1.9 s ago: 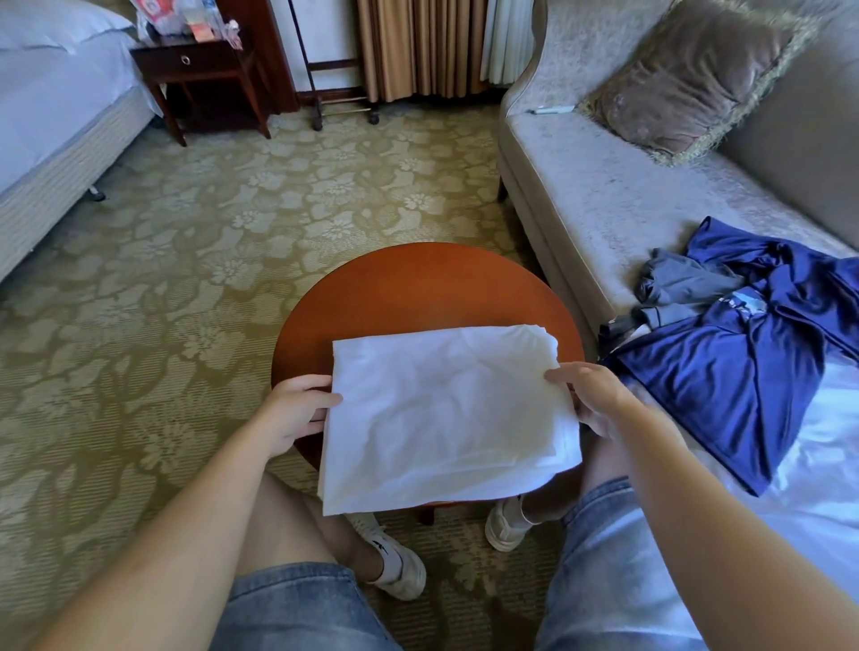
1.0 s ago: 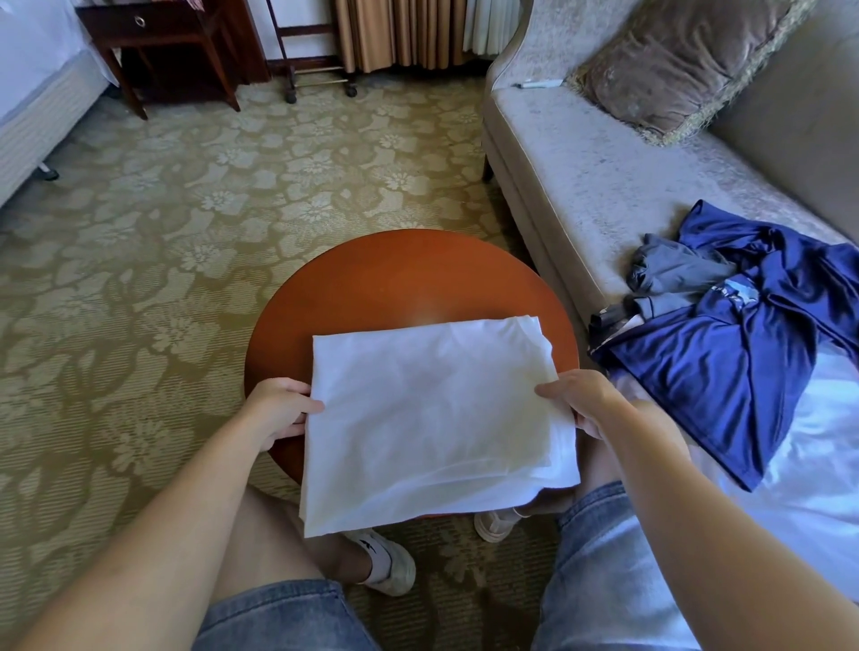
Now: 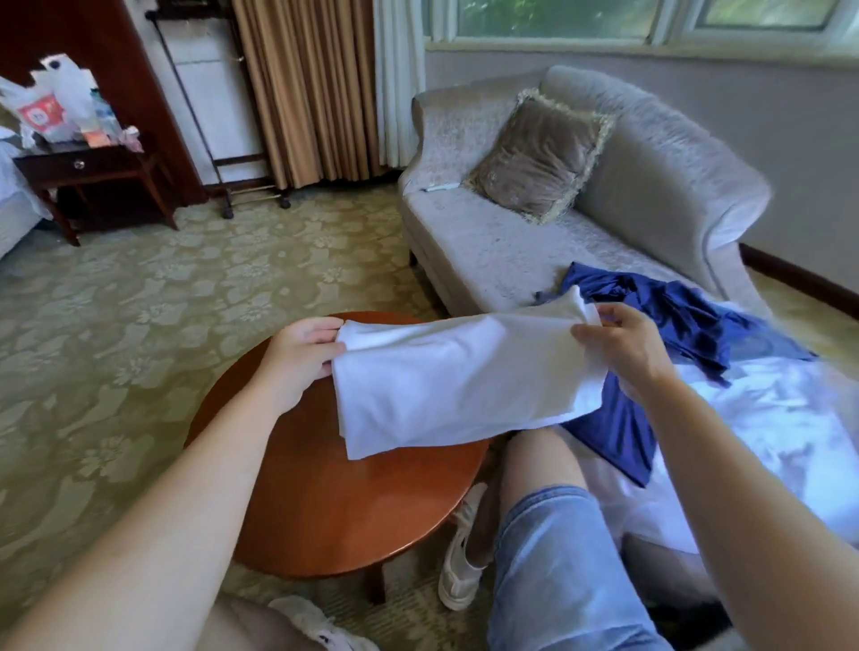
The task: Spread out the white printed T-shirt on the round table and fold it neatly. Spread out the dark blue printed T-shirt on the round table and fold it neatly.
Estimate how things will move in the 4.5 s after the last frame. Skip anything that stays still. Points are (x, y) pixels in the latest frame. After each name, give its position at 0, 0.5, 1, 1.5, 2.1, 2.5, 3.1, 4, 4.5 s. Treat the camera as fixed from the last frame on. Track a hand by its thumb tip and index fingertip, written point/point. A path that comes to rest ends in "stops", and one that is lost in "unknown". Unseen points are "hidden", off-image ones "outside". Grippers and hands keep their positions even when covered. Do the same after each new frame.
white folded T-shirt: (463, 376) (780, 470) outside outside outside stops
dark blue printed T-shirt: (620, 423) (620, 423) (620, 423) (620, 423) (620, 423) (612, 370) (634, 352) (676, 332) (669, 375)
left hand: (343, 348)/(347, 330) (651, 365)/(656, 344) outside outside/(849, 624) (590, 405)/(580, 383) (562, 389)/(552, 372) (647, 394)/(634, 406) (589, 381)/(582, 387) (677, 346)/(684, 351)
right hand: (574, 333)/(576, 319) outside outside outside (729, 466)/(725, 466) (642, 435)/(652, 427) (671, 386)/(665, 380) (774, 323)/(777, 300) (681, 375)/(661, 352)

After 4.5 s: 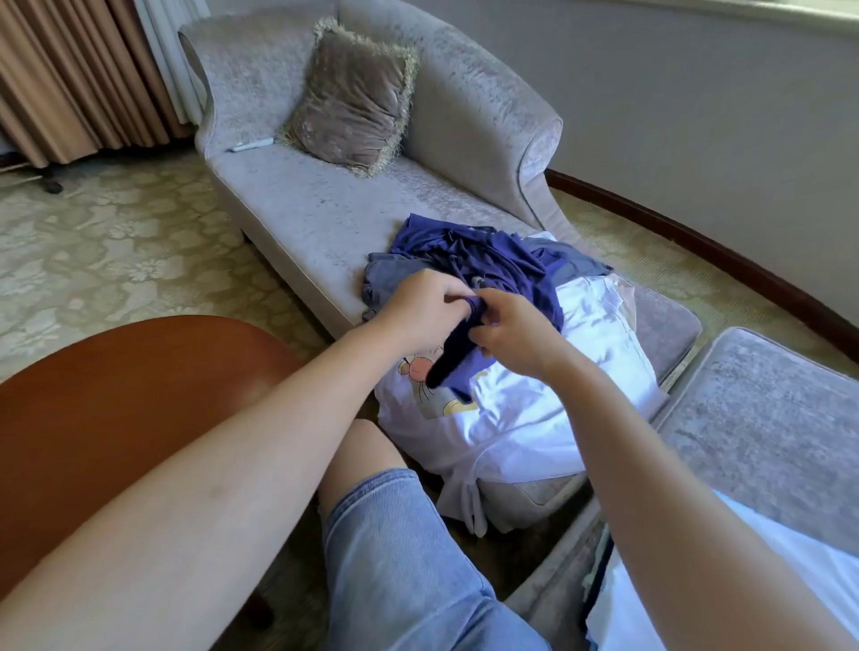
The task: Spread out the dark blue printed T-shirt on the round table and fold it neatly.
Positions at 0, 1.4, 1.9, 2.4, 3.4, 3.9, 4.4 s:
dark blue printed T-shirt: (463, 336) (363, 98) outside outside (120, 616) (169, 572) (191, 504)
right hand: (480, 331)/(456, 311) outside unknown

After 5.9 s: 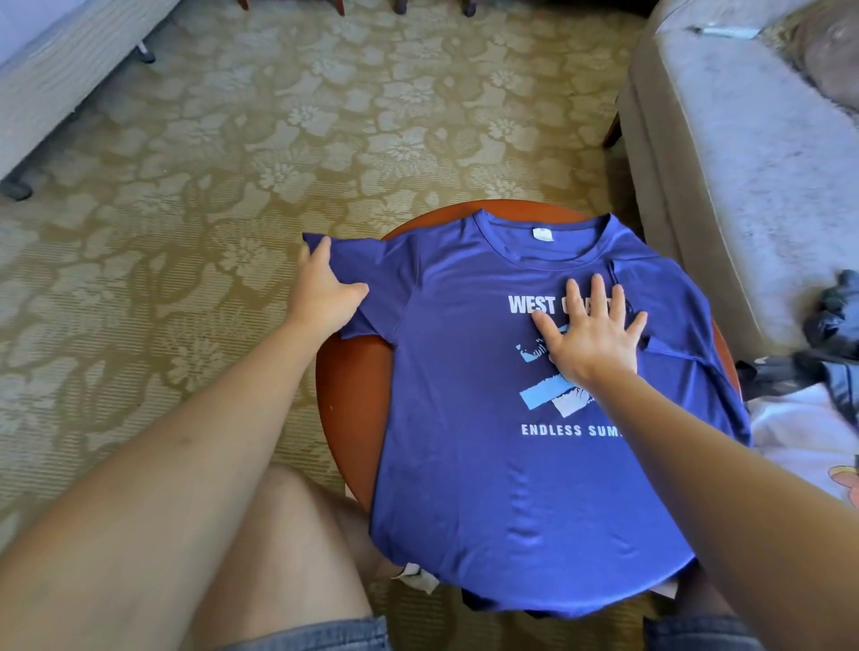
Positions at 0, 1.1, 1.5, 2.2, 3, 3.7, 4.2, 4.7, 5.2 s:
dark blue printed T-shirt: (537, 409) (522, 406) (508, 395) (524, 408) (542, 398) (528, 360) (558, 384) (560, 382) (555, 401)
left hand: (363, 282)/(321, 234) (454, 314)/(423, 270) (439, 288)/(403, 248) (393, 427)/(313, 381) (371, 318)/(358, 278) (365, 413)/(346, 409) (401, 403)/(405, 406) (417, 402)/(419, 378) (393, 390)/(391, 373)
right hand: (539, 311)/(574, 280) (525, 299)/(561, 270) (497, 280)/(539, 250) (704, 455)/(723, 448) (773, 377)/(756, 336) (688, 488)/(709, 492) (737, 485)/(739, 466) (723, 482)/(722, 464) (752, 460)/(751, 463)

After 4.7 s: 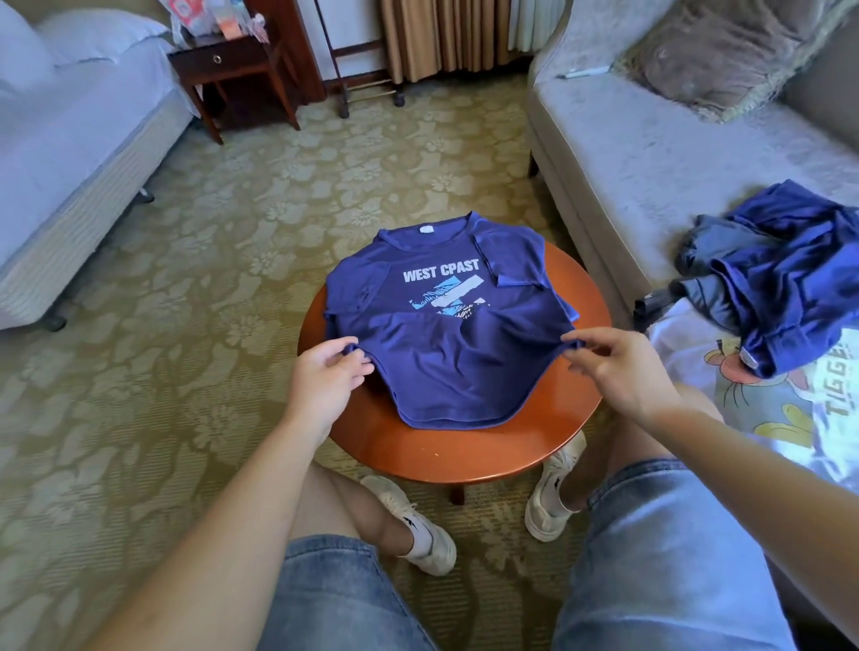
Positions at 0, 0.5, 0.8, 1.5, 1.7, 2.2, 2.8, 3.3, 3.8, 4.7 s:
dark blue printed T-shirt: (450, 319) (444, 328) (445, 340) (462, 422) (465, 406) (451, 317) (450, 322) (449, 319) (449, 319) (457, 340)
left hand: (356, 351)/(356, 337) (335, 342)/(336, 336) (328, 348)/(332, 333) (323, 450)/(333, 449) (289, 384)/(295, 378) (282, 246)/(278, 241) (363, 283)/(341, 267) (376, 334)/(348, 321) (378, 340)/(341, 322) (360, 336)/(311, 318)
right hand: (566, 355)/(557, 341) (569, 331)/(565, 331) (604, 332)/(590, 331) (656, 399)/(642, 413) (675, 352)/(656, 361) (611, 198)/(596, 200) (513, 255)/(527, 239) (510, 315)/(533, 294) (508, 318)/(534, 293) (520, 335)/(543, 309)

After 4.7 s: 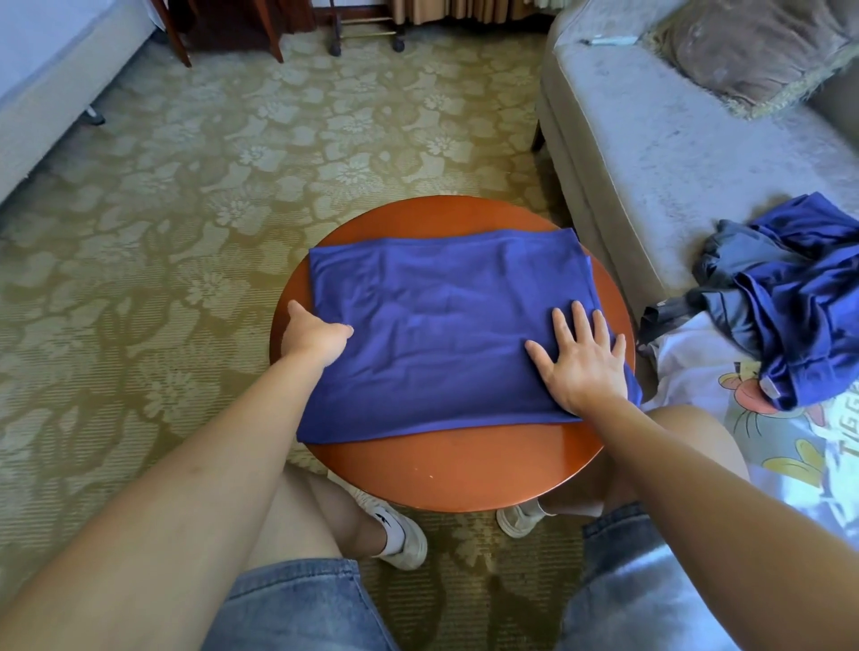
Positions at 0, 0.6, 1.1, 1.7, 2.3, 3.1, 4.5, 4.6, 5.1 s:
dark blue printed T-shirt: (456, 336) (429, 328) (466, 331) (491, 329) (482, 321) (476, 331) (484, 341) stops
left hand: (345, 324)/(286, 297) (314, 319)/(311, 297) (424, 290)/(415, 230) (504, 377)/(479, 332) (504, 404)/(469, 343) (486, 387)/(478, 367) (400, 343)/(362, 304) (410, 336)/(365, 309) (402, 333)/(392, 334)
right hand: (531, 339)/(556, 311) (475, 349)/(492, 313) (565, 347)/(557, 342) (556, 370)/(569, 332) (531, 336)/(532, 297) (521, 347)/(515, 350) (574, 334)/(602, 313) (576, 323)/(605, 310) (573, 326)/(585, 328)

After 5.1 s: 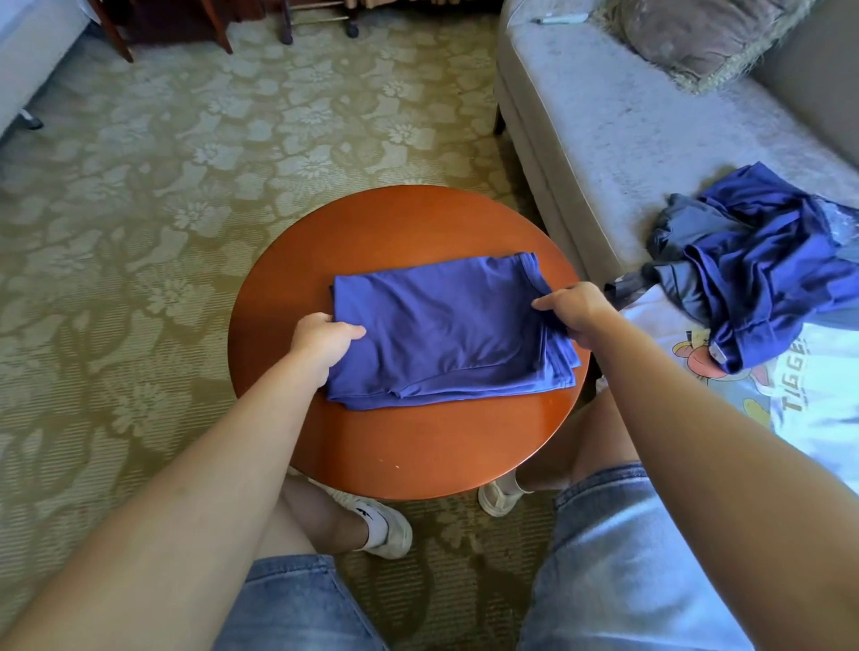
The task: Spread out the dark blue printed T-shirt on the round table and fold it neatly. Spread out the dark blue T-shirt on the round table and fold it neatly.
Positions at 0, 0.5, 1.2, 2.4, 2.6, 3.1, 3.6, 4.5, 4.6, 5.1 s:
dark blue printed T-shirt: (446, 330) (450, 375) (472, 431) hidden outside outside outside outside outside hidden
plain dark blue T-shirt: (765, 266) (765, 266) (765, 266) (765, 266) (765, 266) (765, 266) (767, 267) (829, 304) (825, 273) (486, 168)
left hand: (363, 328)/(354, 329) (351, 367)/(359, 352) (353, 384)/(360, 373) outside outside (771, 355)/(759, 343) (611, 289)/(601, 275) outside (838, 251)/(817, 286) unknown
right hand: (530, 309)/(543, 310) (545, 345)/(544, 333) (575, 393)/(570, 377) unknown

